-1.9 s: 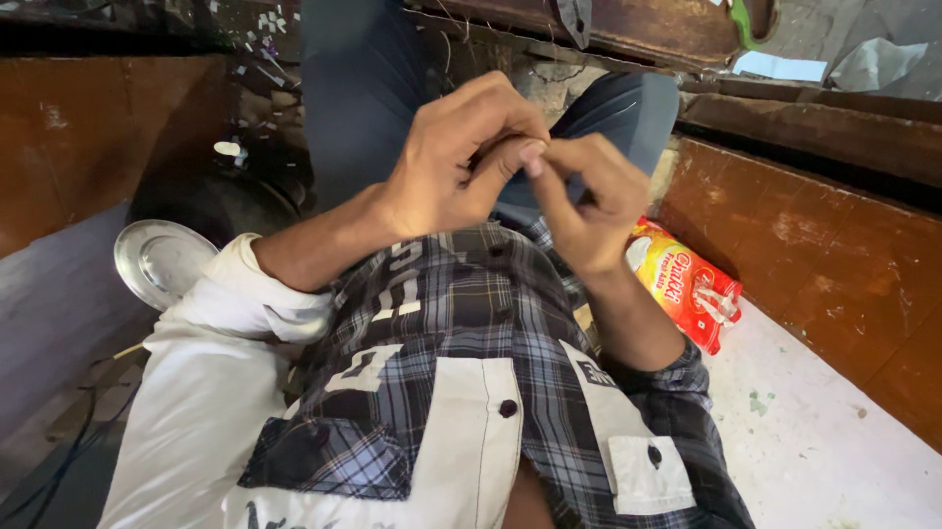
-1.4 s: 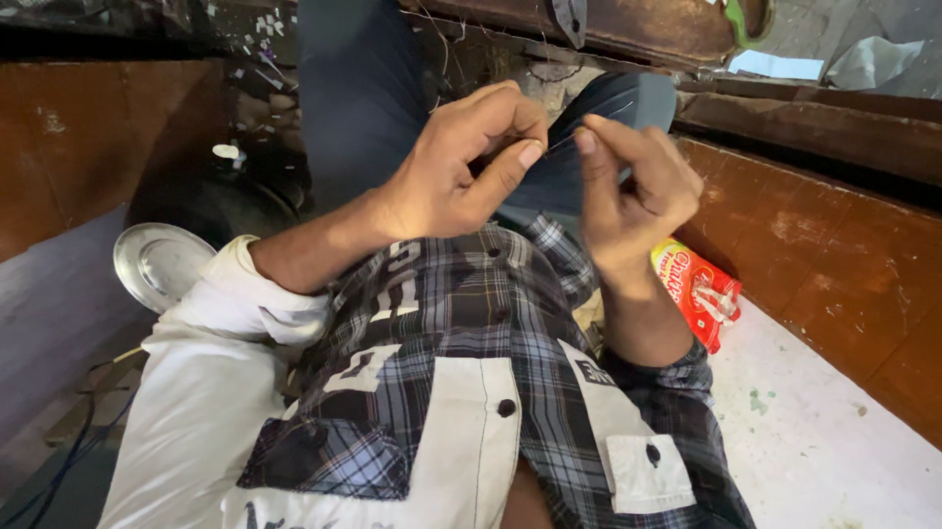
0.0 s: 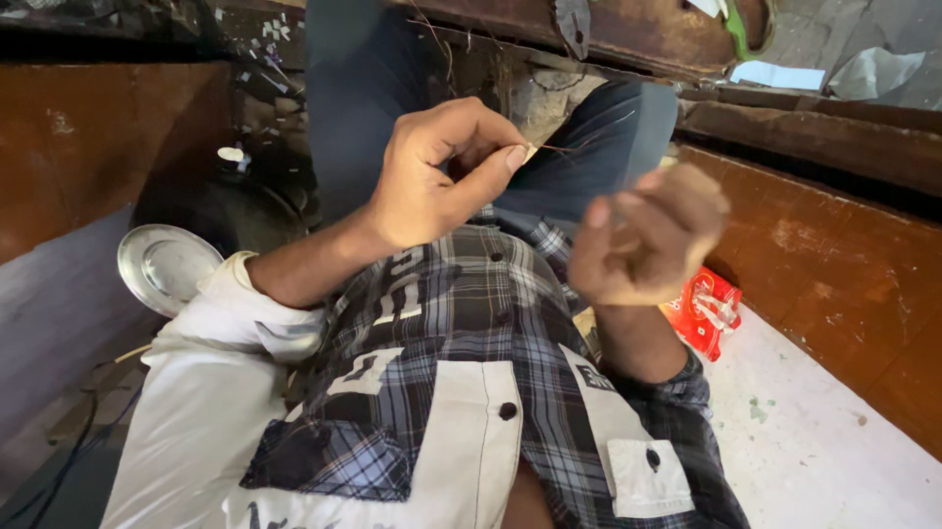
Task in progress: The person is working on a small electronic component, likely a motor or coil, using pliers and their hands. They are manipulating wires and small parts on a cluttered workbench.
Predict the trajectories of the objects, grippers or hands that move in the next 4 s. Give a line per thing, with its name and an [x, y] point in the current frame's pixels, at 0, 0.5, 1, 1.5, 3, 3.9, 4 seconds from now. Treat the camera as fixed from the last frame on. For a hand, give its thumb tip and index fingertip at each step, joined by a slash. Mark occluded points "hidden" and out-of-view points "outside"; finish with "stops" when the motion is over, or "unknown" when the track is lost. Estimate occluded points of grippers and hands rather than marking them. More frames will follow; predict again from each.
thin copper wire: [574, 147] [561, 137] [550, 138] [541, 150] [564, 147] [555, 137] [553, 142]
left hand: [516, 154]/[512, 155] [516, 163]/[511, 159] [516, 160]/[517, 157] [519, 158]/[521, 150] [514, 149]/[515, 148] [533, 151]/[531, 144] [532, 154]/[532, 150]
right hand: [597, 187]/[624, 184] [549, 167]/[561, 155] [553, 168]/[554, 156] [533, 173]/[551, 145] [540, 186]/[537, 164] [522, 186]/[526, 177] [532, 168]/[538, 158]

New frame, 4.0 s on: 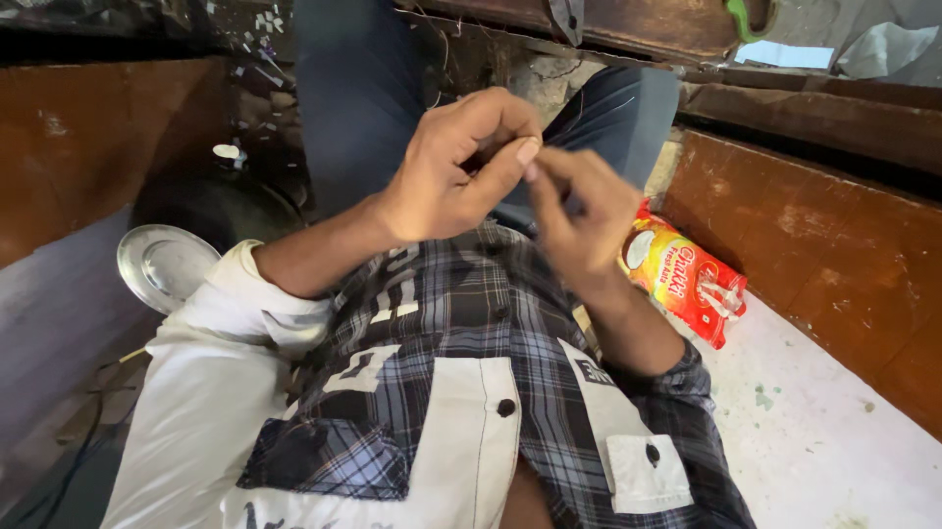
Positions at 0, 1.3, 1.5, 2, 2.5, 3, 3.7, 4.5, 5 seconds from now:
thin copper wire: [553, 135] hidden hidden hidden hidden hidden [518, 127] [445, 190] [459, 258]
left hand: [532, 148]/[531, 144] [434, 219]/[418, 209] [435, 167]/[418, 136] [465, 165]/[442, 147] [409, 241]/[398, 213] [237, 151]/[244, 107] [378, 128]/[404, 118] [395, 188]/[422, 171] [354, 205]/[386, 203]
right hand: [532, 162]/[538, 152] [809, 79]/[802, 83] [806, 89]/[794, 96] [735, 147]/[838, 68] outside outside [587, 128]/[586, 104] [472, 211]/[456, 174] [512, 265]/[500, 244]

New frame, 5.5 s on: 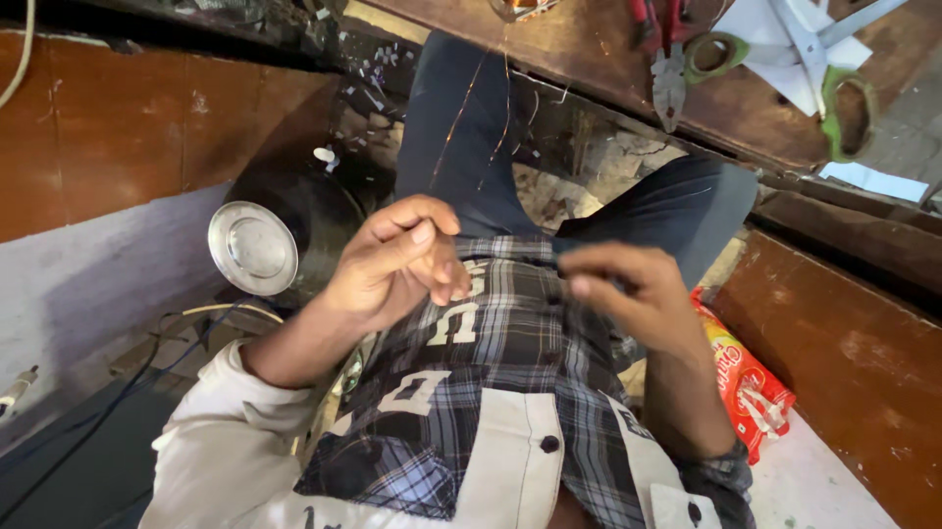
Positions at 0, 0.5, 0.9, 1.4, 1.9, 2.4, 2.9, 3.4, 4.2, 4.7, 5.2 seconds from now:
thin copper wire: [512, 267] [488, 252] [529, 278] [542, 284] hidden hidden hidden hidden hidden hidden hidden
left hand: [421, 228]/[449, 227] [436, 242]/[457, 233] [501, 259]/[521, 251] [525, 267]/[539, 259] [483, 261]/[496, 248] [469, 255]/[482, 242] [476, 257]/[489, 243] [491, 258]/[503, 245] [371, 29]/outside outside outside
right hand: [574, 283]/[566, 258] [523, 268]/[511, 252] [540, 316]/[533, 293] [554, 306]/[556, 287] [695, 194]/[693, 164] [847, 157]/[864, 119] [850, 161]/[876, 121] [863, 162]/[894, 124] [657, 203]/[652, 165] [606, 230]/[592, 205] [600, 216]/[593, 194]

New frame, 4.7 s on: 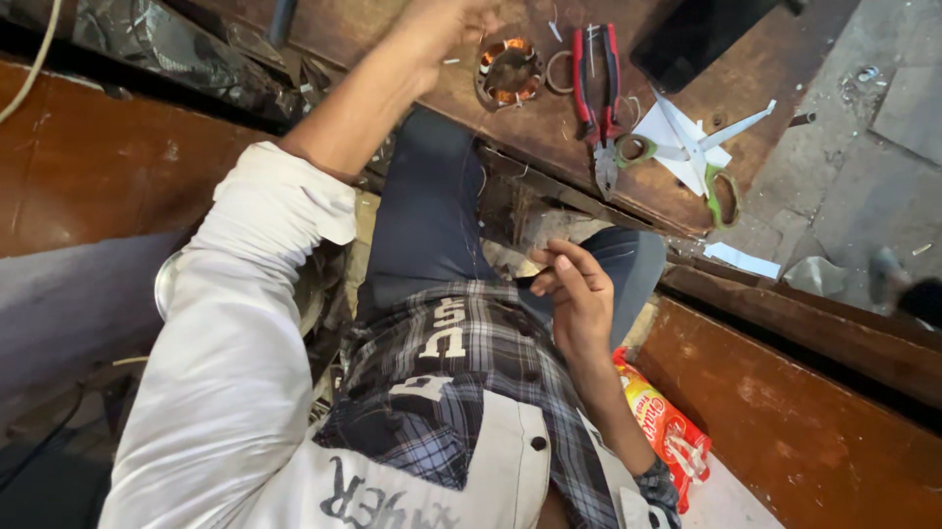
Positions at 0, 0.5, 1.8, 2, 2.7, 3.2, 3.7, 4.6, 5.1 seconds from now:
thin copper wire: hidden hidden [579, 31] [602, 36] [621, 66] [633, 86] [657, 108] [699, 76] [723, 35]
left hand: [492, 1]/[494, 10] [459, 4]/outside [561, 41]/[573, 22] [591, 53]/[598, 38] [595, 40]/[597, 30] [614, 73]/[611, 61] [619, 140]/[624, 125] [635, 84]/[644, 81] outside
right hand: [564, 262]/[553, 243] [562, 246]/[556, 230] [584, 62]/[596, 13] [614, 59]/[627, 24] [835, 193]/[800, 163] [642, 133]/[661, 79] [703, 88]/[719, 62] [741, 84]/[747, 67] [767, 60]/[771, 48]

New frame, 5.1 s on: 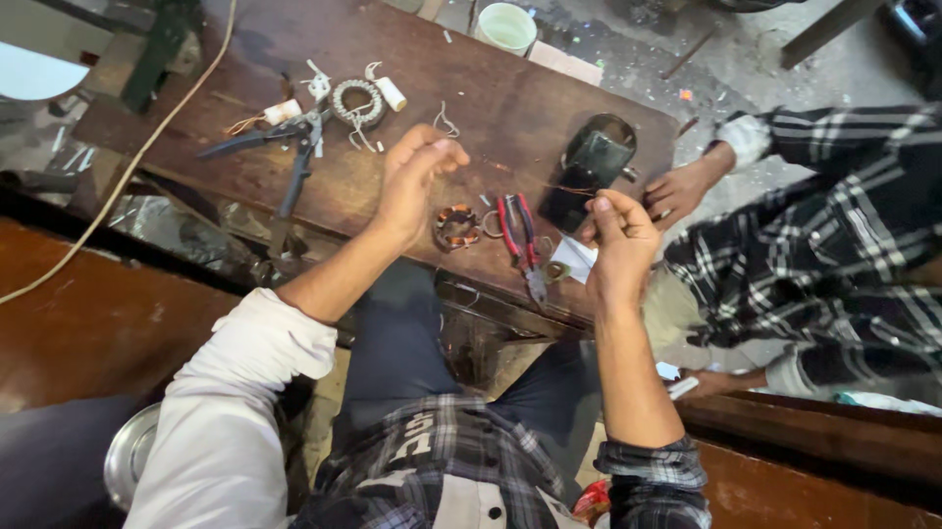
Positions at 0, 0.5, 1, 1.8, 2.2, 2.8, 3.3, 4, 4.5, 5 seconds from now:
thin copper wire: [571, 190] [557, 203] [504, 194] [491, 203] [464, 191] [491, 192] [513, 192] [518, 196] [527, 199] [533, 197]
left hand: [448, 145]/[454, 149] [485, 184]/[491, 193] [476, 194]/[486, 193] [484, 210]/[486, 214] [432, 155]/[435, 163] [471, 174]/[476, 182] [437, 169]/[459, 138] [508, 213]/[505, 184] [498, 210]/[498, 200] [519, 206]/[521, 202]
right hand: [601, 199]/[601, 193] [605, 177]/[609, 161] [525, 194]/[523, 181] [498, 209]/[493, 201] [506, 218]/[505, 200] [508, 195]/[499, 189] [538, 187]/[523, 188] [534, 197]/[535, 179] [562, 185]/[565, 171] [550, 190]/[551, 179]

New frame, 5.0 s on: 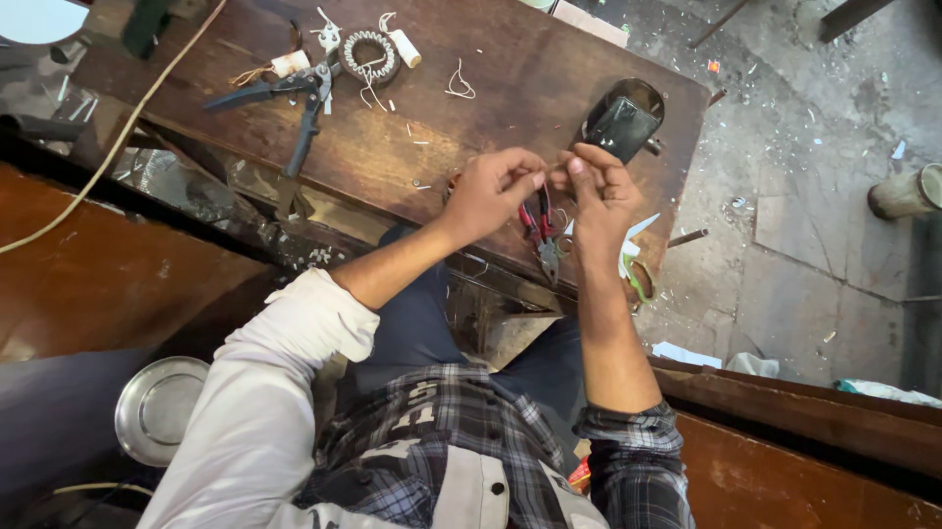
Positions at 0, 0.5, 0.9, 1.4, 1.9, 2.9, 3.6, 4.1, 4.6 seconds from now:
thin copper wire: [556, 169] [552, 163] [529, 163] [500, 133] [515, 142] [602, 149] [547, 178] [533, 179] [529, 177]
left hand: [541, 179]/[543, 173] [529, 157]/[531, 157] [520, 164]/[526, 163] [502, 148]/[507, 153] [522, 169]/[521, 170] [503, 196]/[481, 152] [525, 176]/[528, 170] [510, 164]/[521, 165] [509, 184]/[513, 176]
right hand: [575, 162]/[577, 150] [570, 165]/[567, 164] [546, 174]/[552, 153] [574, 155]/[572, 151] [533, 170]/[529, 161] [580, 171]/[576, 164] [567, 184]/[572, 174] [542, 205]/[543, 193] [545, 195]/[556, 168]

